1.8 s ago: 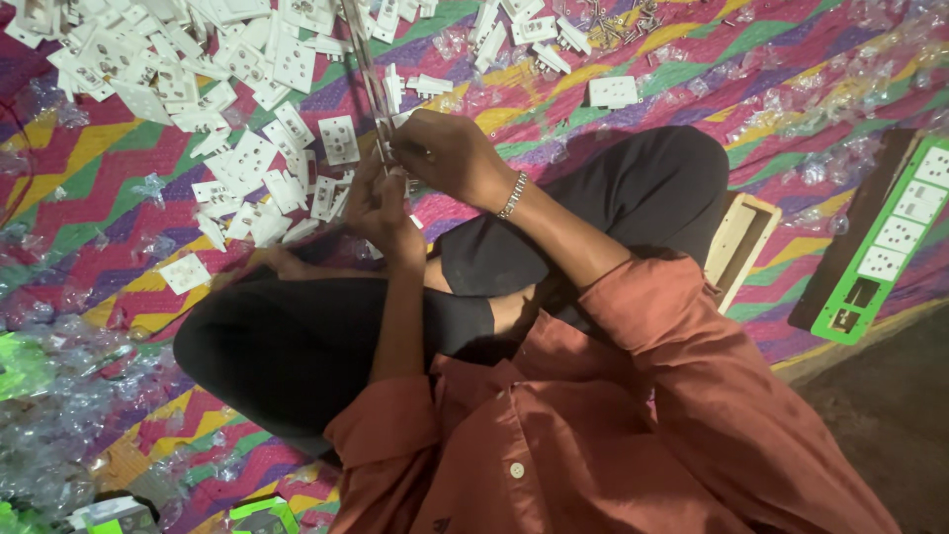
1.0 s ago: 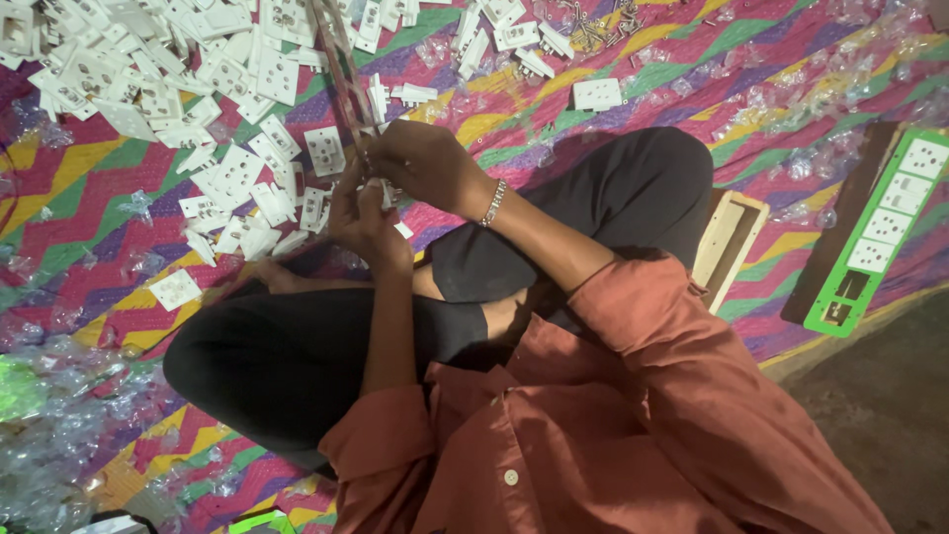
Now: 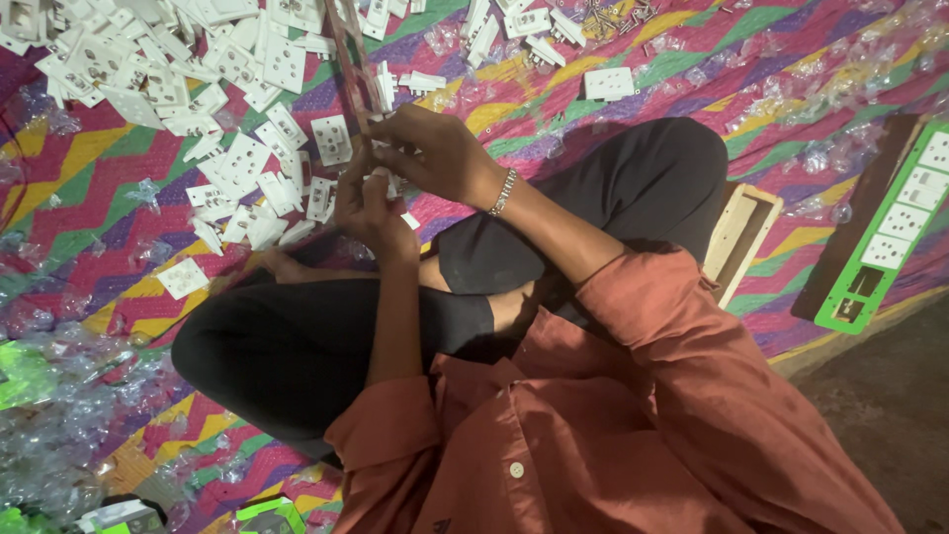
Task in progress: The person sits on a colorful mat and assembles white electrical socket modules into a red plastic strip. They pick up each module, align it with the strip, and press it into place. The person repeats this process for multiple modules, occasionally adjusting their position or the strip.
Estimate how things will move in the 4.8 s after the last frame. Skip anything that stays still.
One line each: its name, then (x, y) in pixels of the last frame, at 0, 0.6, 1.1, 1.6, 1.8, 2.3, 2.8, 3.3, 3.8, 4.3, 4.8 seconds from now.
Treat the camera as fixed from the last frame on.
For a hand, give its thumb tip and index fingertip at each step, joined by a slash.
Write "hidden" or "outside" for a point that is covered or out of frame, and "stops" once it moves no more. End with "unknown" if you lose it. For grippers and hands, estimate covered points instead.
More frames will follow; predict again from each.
red plastic socket strip: (353, 74) (359, 64) (364, 60) (373, 72) (373, 74) (377, 83) (379, 79) (377, 78) (360, 107) (335, 125) (335, 131)
left hand: (377, 170)/(365, 139) (380, 161)/(370, 132) (383, 160)/(376, 131) (389, 165)/(380, 137) (388, 168)/(378, 138) (393, 172)/(383, 142) (394, 169)/(387, 141) (391, 167)/(384, 140) (376, 177)/(366, 152) (357, 187)/(345, 162) (354, 194)/(342, 168)
right hand: (369, 151)/(360, 126) (377, 143)/(377, 128) (376, 135)/(382, 122) (388, 147)/(389, 137) (388, 149)/(388, 138) (394, 153)/(396, 146) (389, 146)/(393, 131) (391, 147)/(385, 123) (385, 153)/(374, 143) (364, 171)/(363, 165) (358, 170)/(358, 166)

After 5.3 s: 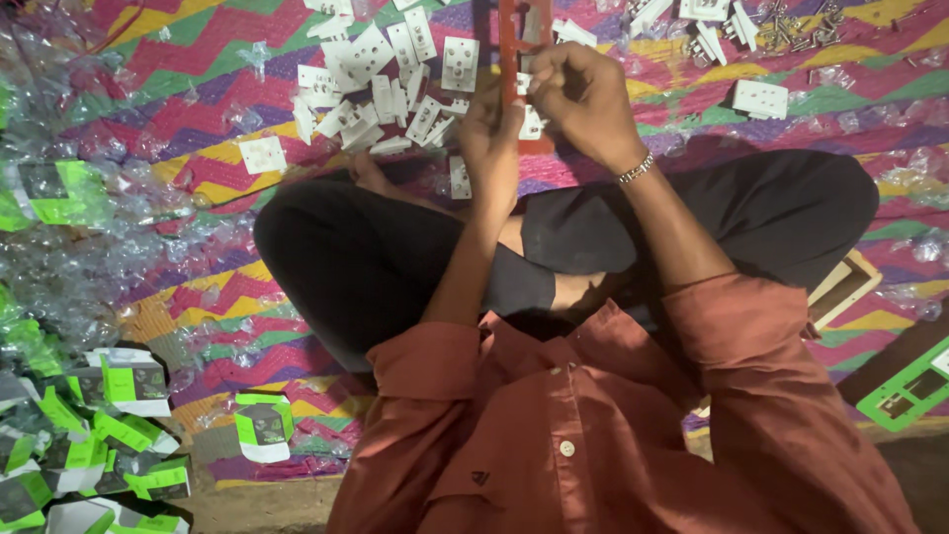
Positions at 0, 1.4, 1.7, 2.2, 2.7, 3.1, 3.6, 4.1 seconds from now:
red plastic socket strip: (523, 42) (507, 37) (507, 26) (506, 70) (497, 71) (491, 75) (489, 83) (489, 89)
left hand: (519, 105)/(518, 92) (500, 88)/(492, 65) (497, 83)/(488, 60) (495, 122)/(486, 99) (489, 121)/(477, 96) (483, 124)/(474, 100) (483, 133)/(469, 102) (486, 137)/(473, 108)
right hand: (538, 86)/(536, 73) (508, 73)/(517, 65) (507, 75)/(509, 69) (500, 118)/(501, 108) (487, 114)/(488, 106) (483, 114)/(488, 105) (484, 123)/(495, 120) (485, 138)/(480, 130)

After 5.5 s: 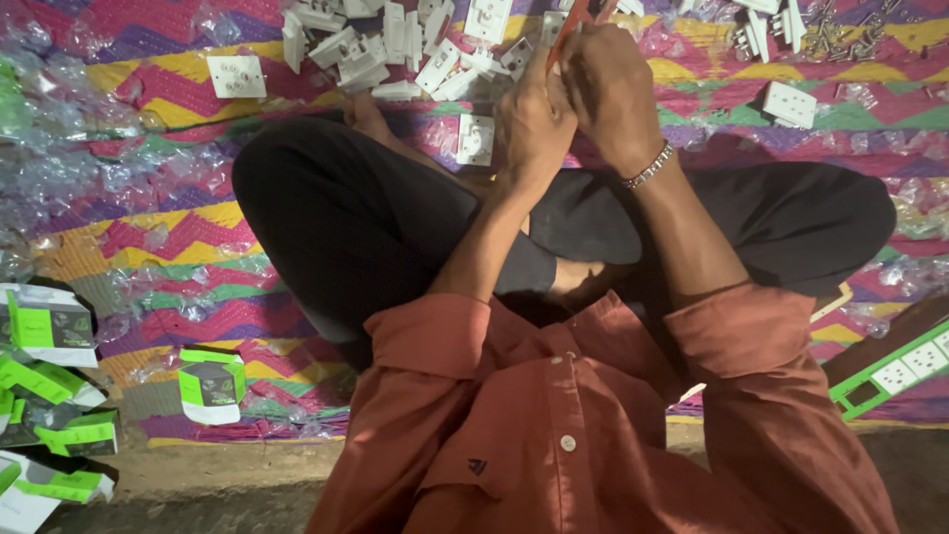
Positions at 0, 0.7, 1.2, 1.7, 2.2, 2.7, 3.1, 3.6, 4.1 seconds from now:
red plastic socket strip: (581, 16) (573, 18) (569, 17) (565, 24) (576, 25) (562, 18) (558, 21) (565, 25) (602, 20)
left hand: (557, 73)/(549, 35) (554, 75)/(545, 37) (546, 71)/(540, 37) (550, 67)/(545, 40) (559, 62)/(549, 30) (549, 49)/(552, 35) (549, 59)/(548, 38) (549, 61)/(546, 34) (569, 67)/(566, 45)
right hand: (564, 67)/(572, 55) (563, 58)/(580, 57) (578, 59)/(584, 48) (563, 66)/(572, 52) (573, 58)/(583, 47) (568, 48)/(571, 41) (562, 53)/(564, 41) (556, 46)/(569, 40) (587, 61)/(601, 47)

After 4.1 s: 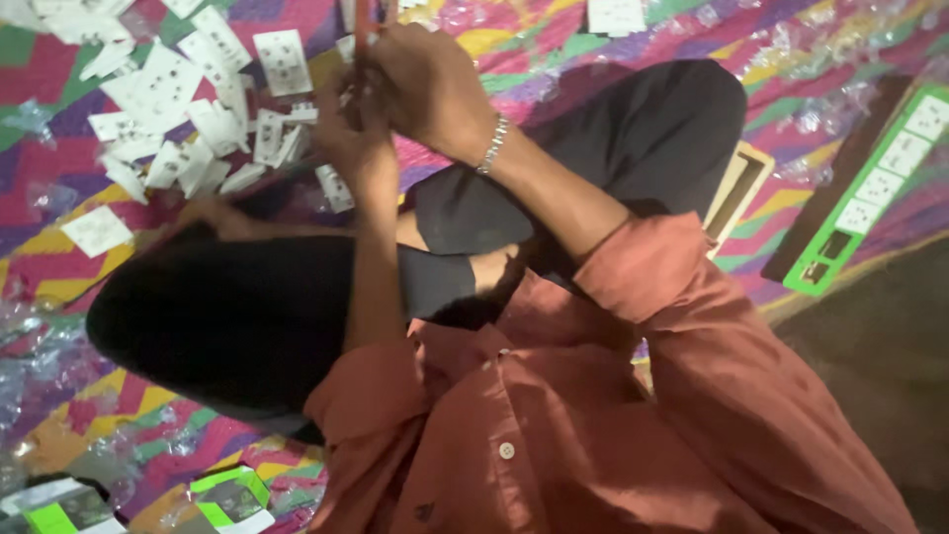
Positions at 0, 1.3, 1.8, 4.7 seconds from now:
red plastic socket strip: (366, 30) (320, 60) (309, 42) (316, 28)
left hand: (368, 86)/(356, 66) (327, 108)/(310, 80) (304, 95)/(273, 56) (327, 120)/(311, 89)
right hand: (370, 78)/(374, 58) (336, 87)/(343, 74) (325, 56)/(365, 99) outside

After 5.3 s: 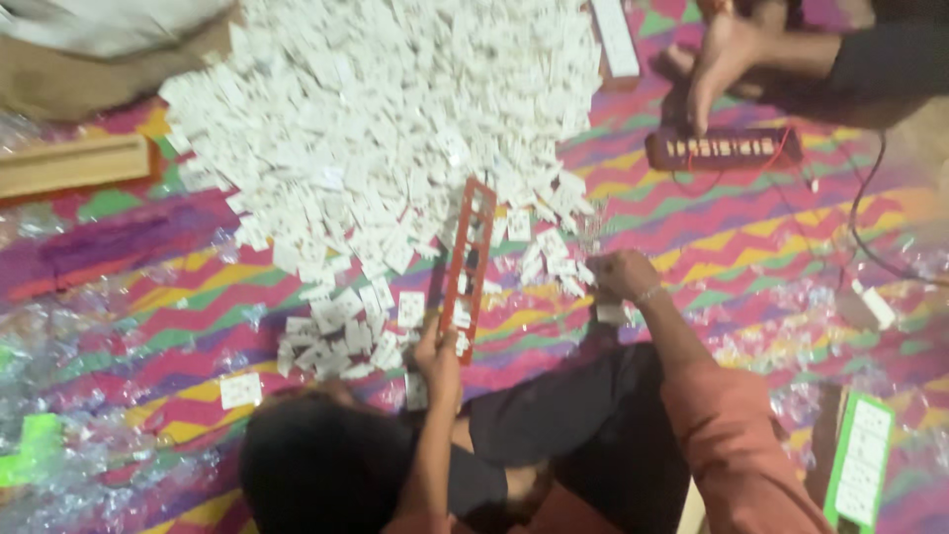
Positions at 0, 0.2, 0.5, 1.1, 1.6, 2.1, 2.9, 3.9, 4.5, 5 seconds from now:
red plastic socket strip: (467, 270) (478, 281) (559, 274) (561, 290) (548, 301) (532, 298) (524, 294) (507, 289) (499, 290) (492, 300)
left hand: (456, 321)/(447, 303) (465, 334)/(457, 312) (505, 338)/(498, 314) (514, 346)/(505, 322) (508, 352)/(497, 327) (496, 353)/(494, 329) (489, 360)/(493, 342) (478, 357)/(478, 341) (476, 359)/(477, 347) (474, 361)/(474, 350)
right hand: (573, 266)/(579, 253) (574, 265)/(583, 257) (519, 332)/(515, 323) (518, 353)/(517, 347) (509, 359)/(510, 352) (497, 360)/(500, 353) (491, 361)/(492, 353) (475, 343)/(481, 331) (482, 329)/(477, 327) (478, 335)/(473, 333)

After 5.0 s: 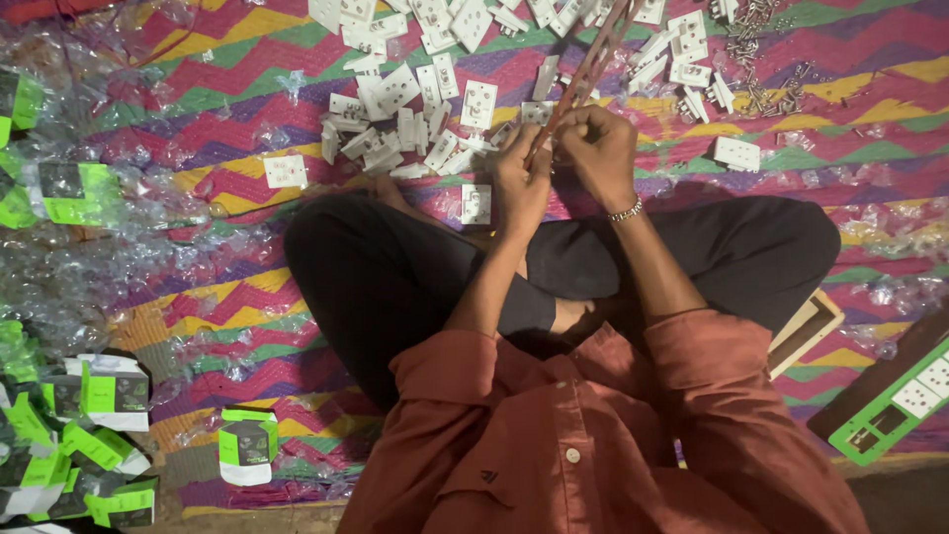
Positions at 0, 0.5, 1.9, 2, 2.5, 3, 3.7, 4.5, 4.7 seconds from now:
red plastic socket strip: (589, 68) (581, 76) (568, 76) (568, 72) (564, 77) (559, 69) (571, 67) (580, 43) (586, 21)
left hand: (547, 146)/(551, 132) (543, 150)/(547, 134) (537, 140)/(539, 122) (536, 141)/(541, 122) (539, 136)/(541, 123) (533, 128)/(537, 111) (544, 123)/(544, 102) (546, 110)/(542, 91) (546, 111)/(547, 90)

